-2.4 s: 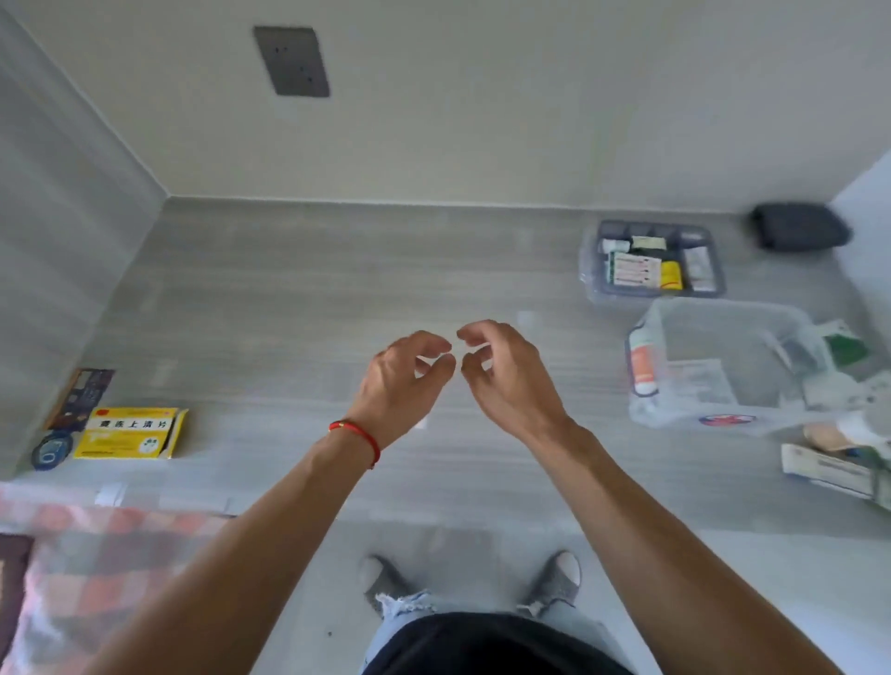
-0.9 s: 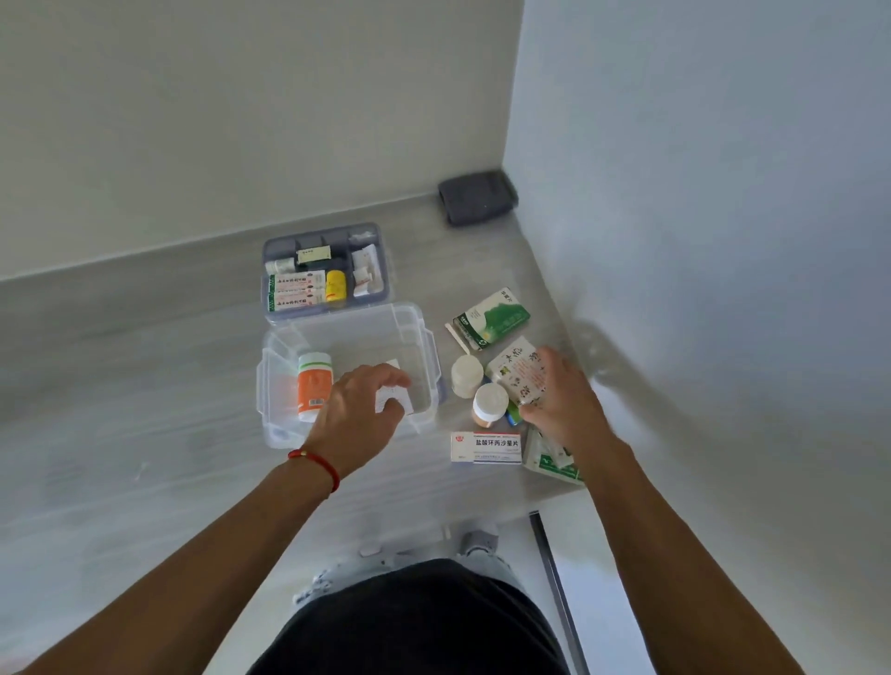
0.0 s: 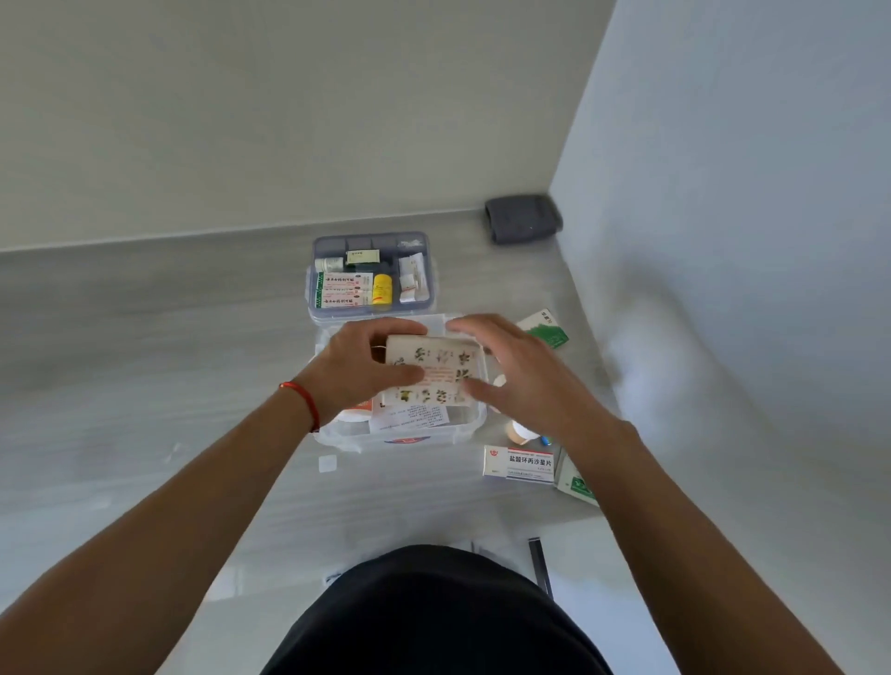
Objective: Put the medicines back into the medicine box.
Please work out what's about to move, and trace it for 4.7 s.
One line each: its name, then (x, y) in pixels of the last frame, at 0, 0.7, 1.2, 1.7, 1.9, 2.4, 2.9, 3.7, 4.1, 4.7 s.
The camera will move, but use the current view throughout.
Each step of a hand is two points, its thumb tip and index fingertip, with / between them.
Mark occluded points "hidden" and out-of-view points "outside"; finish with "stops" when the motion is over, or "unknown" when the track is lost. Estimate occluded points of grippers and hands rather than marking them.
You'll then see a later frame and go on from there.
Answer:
white floral-print medicine carton: (432, 370) (436, 415) stops
green and white medicine carton: (543, 333) (543, 333) (521, 344) (533, 334) (528, 312) (448, 349) (411, 359) (408, 357) (427, 369) (431, 375)
left hand: (421, 374)/(424, 333) (432, 409)/(441, 403) (396, 375)/(412, 371) (421, 364)/(436, 361) (444, 335)/(454, 327) (415, 345)/(420, 347) (383, 358)/(385, 347) (385, 358)/(390, 350) (395, 362)/(397, 362) (390, 384)/(389, 381)
right hand: (463, 382)/(451, 324) (571, 360)/(561, 345) (533, 378)/(506, 326) (537, 360)/(534, 312) (533, 347)/(527, 286) (453, 386)/(430, 321) (417, 390)/(399, 333) (405, 375)/(403, 325) (536, 341)/(528, 322) (533, 429)/(559, 395)

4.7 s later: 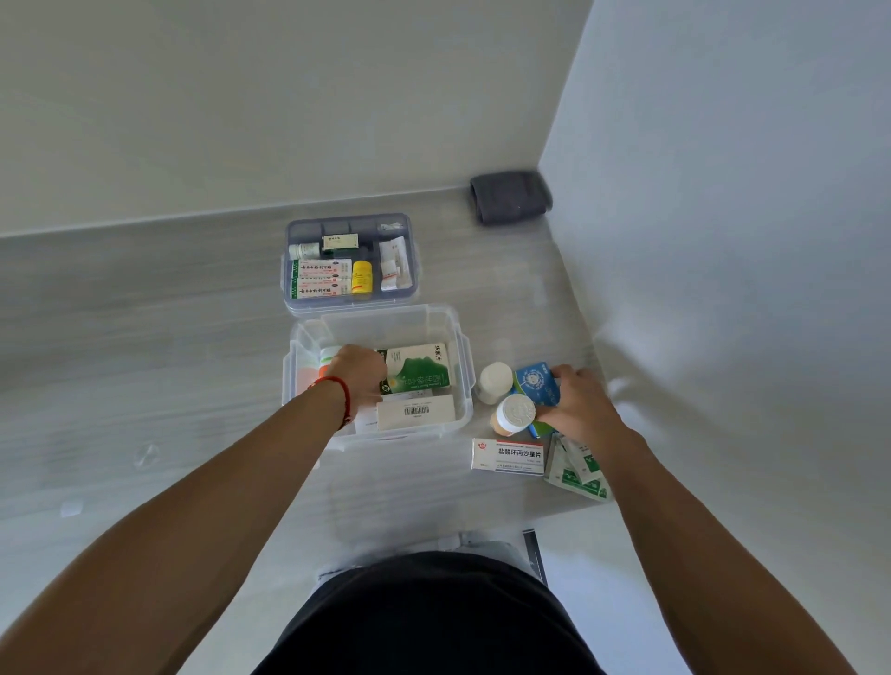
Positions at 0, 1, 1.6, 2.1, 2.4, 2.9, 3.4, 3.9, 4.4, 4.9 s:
green and white medicine carton: (415, 367) (426, 384) (426, 384) hidden hidden hidden hidden hidden hidden hidden
blue and green medicine carton: (539, 394) (393, 362) (416, 362) stops
bunch of green and white sachets: (578, 468) (578, 468) (578, 468) (568, 460) (565, 450) (606, 422) (467, 388) (402, 364) (413, 379) (425, 387)
left hand: (373, 377)/(372, 373) (388, 363)/(363, 341) (401, 366)/(387, 347) (410, 373)/(417, 341) (411, 393)/(423, 363) (480, 400)/(500, 381) (455, 387)/(458, 356) (385, 366)/(395, 345) (402, 391)/(402, 381) (399, 380)/(409, 370)
right hand: (522, 420)/(549, 383) (495, 331)/(486, 294) (587, 449)/(578, 405) (566, 491)/(563, 429) (568, 475)/(573, 440) (609, 435)/(616, 421) (474, 402)/(475, 365) (423, 359)/(398, 344) (432, 367)/(414, 364) (516, 353)/(500, 348)

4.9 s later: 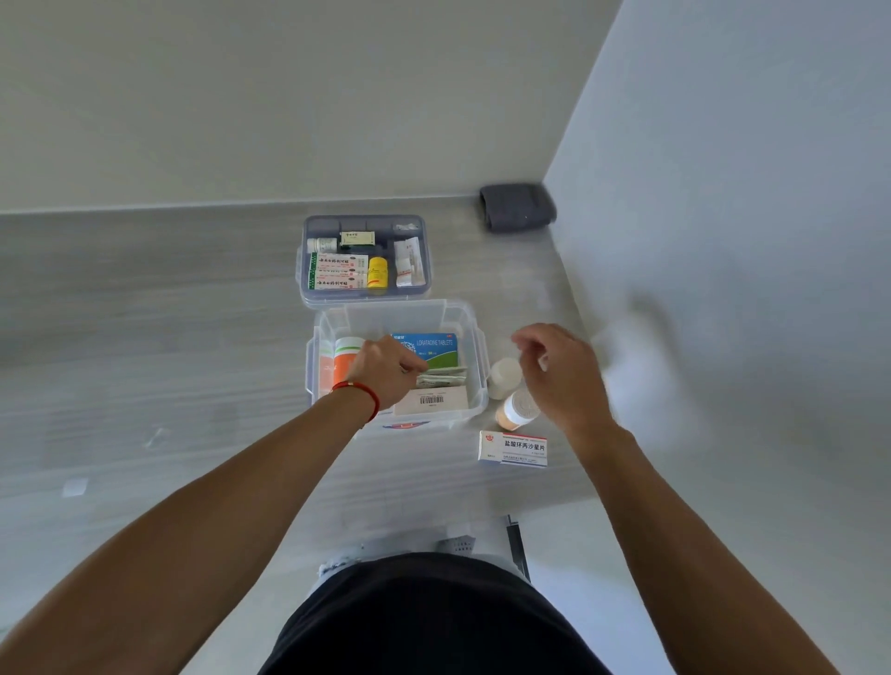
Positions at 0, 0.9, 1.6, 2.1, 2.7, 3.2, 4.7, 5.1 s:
white medicine carton with red stripe: (512, 448) (514, 450) (472, 378) (419, 341) (432, 345) stops
pill bottle with tan label and white cap: (518, 409) (518, 409) (518, 409) (516, 411) (528, 410) (394, 347) (376, 398) (376, 398)
white pill bottle: (504, 377) (504, 377) (504, 377) (504, 377) (504, 377) (504, 377) (459, 325) (424, 346)
left hand: (415, 370)/(424, 362) (383, 378)/(398, 370) (453, 373)/(455, 355) (399, 344)/(404, 345) (374, 332)/(384, 332) (411, 355)/(398, 364) (418, 342)/(412, 316) (405, 353)/(408, 331)
right hand: (531, 346)/(515, 341) (523, 451)/(545, 416) (499, 402)/(502, 363) (515, 412)/(534, 384) (530, 414)/(538, 401) (400, 320)/(403, 320) (465, 327)/(464, 302) (466, 323)/(468, 310)

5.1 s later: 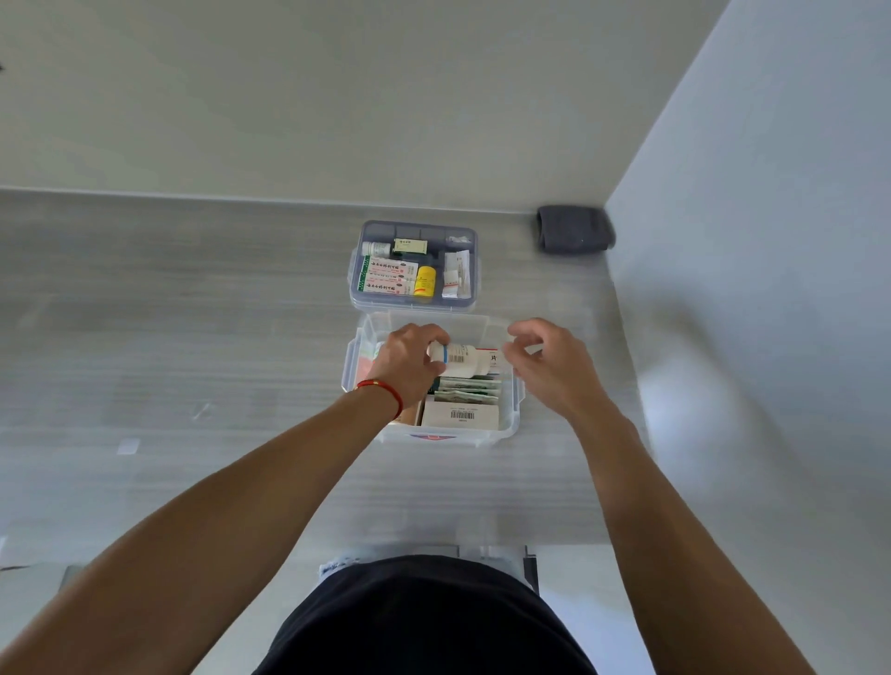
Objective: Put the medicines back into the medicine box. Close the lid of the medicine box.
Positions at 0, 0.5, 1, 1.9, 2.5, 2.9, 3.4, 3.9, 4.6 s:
white pill bottle: (461, 360) (474, 364) (411, 349) (404, 346) (404, 346) (404, 346) hidden hidden hidden
grey compartment tray with medicines: (415, 264) (415, 264) (415, 264) (415, 264) (415, 262) (429, 227) (438, 321) (436, 371) (435, 372)
left hand: (441, 364)/(446, 343) (459, 379)/(459, 342) (376, 364)/(388, 346) (349, 281)/(350, 264) (365, 259)/(369, 263) (355, 237)/(359, 214) (352, 328)/(356, 313) (353, 377)/(356, 362) (356, 281)/(352, 285)
right hand: (506, 343)/(509, 329) (519, 355)/(516, 343) (498, 352)/(490, 341) (496, 286)/(487, 279) (472, 273)/(463, 275) (500, 246)/(488, 239) (519, 336)/(517, 310) (509, 392)/(515, 365) (495, 294)/(495, 284)

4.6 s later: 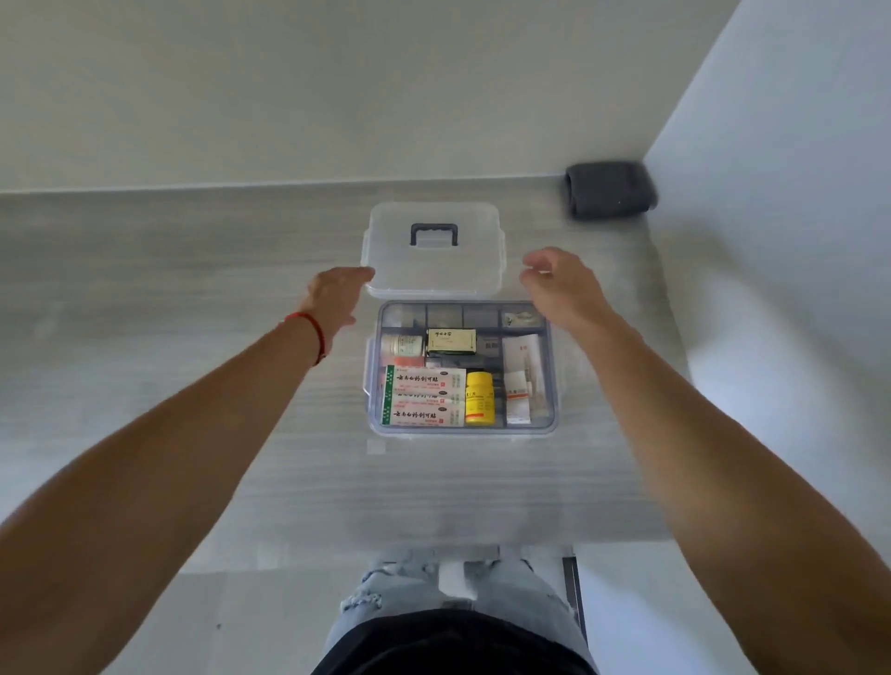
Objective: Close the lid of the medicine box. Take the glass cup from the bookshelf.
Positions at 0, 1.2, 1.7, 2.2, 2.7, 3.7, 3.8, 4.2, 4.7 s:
grey compartment tray with medicines: (464, 366) (464, 366) (464, 366) (464, 366) (504, 363) (694, 393) stops
clear plastic lid with dark handle: (434, 249) (461, 305) (465, 363) (463, 361) (505, 357) (701, 389) stops
clear plastic medicine box: (461, 373) (461, 373) (461, 373) (462, 372) (501, 366) (675, 393) stops
left hand: (371, 268)/(366, 272) (374, 324)/(377, 314) (387, 359)/(364, 352) (381, 365)/(390, 380) (422, 330)/(419, 302) (656, 294)/(675, 276) (660, 295)/(679, 276) (554, 331)/(579, 305) outside
right hand: (528, 273)/(526, 261) (549, 303)/(559, 292) (542, 359)/(566, 343) (550, 361)/(543, 370) (592, 386)/(584, 387) (730, 503)/(721, 492) (740, 514)/(751, 501) (643, 385)/(635, 362) (26, 367)/outside

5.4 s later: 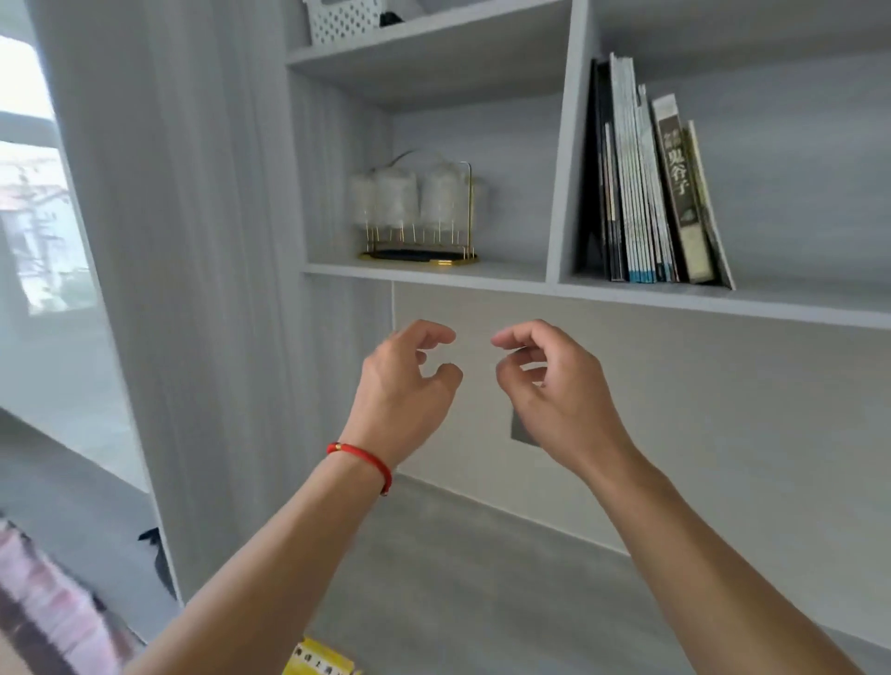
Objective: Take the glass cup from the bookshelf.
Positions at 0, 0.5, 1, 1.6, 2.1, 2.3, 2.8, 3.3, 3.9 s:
clear textured glass cup: (444, 199) (444, 199) (440, 194) (435, 153) (388, 208) (375, 294) (380, 533) outside outside
left hand: (449, 365)/(457, 333) (400, 226)/(405, 203) (401, 195)/(401, 175) (404, 185)/(394, 152) (368, 215)/(382, 207) (360, 288)/(366, 256) (374, 544)/(381, 488) outside/(326, 648) outside
right hand: (505, 363)/(494, 342) (449, 224)/(441, 209) (422, 189)/(461, 171) (420, 150)/(452, 109) (376, 203)/(412, 184) (365, 312)/(392, 283) (365, 567)/(395, 513) outside/(389, 652) outside/(389, 652)

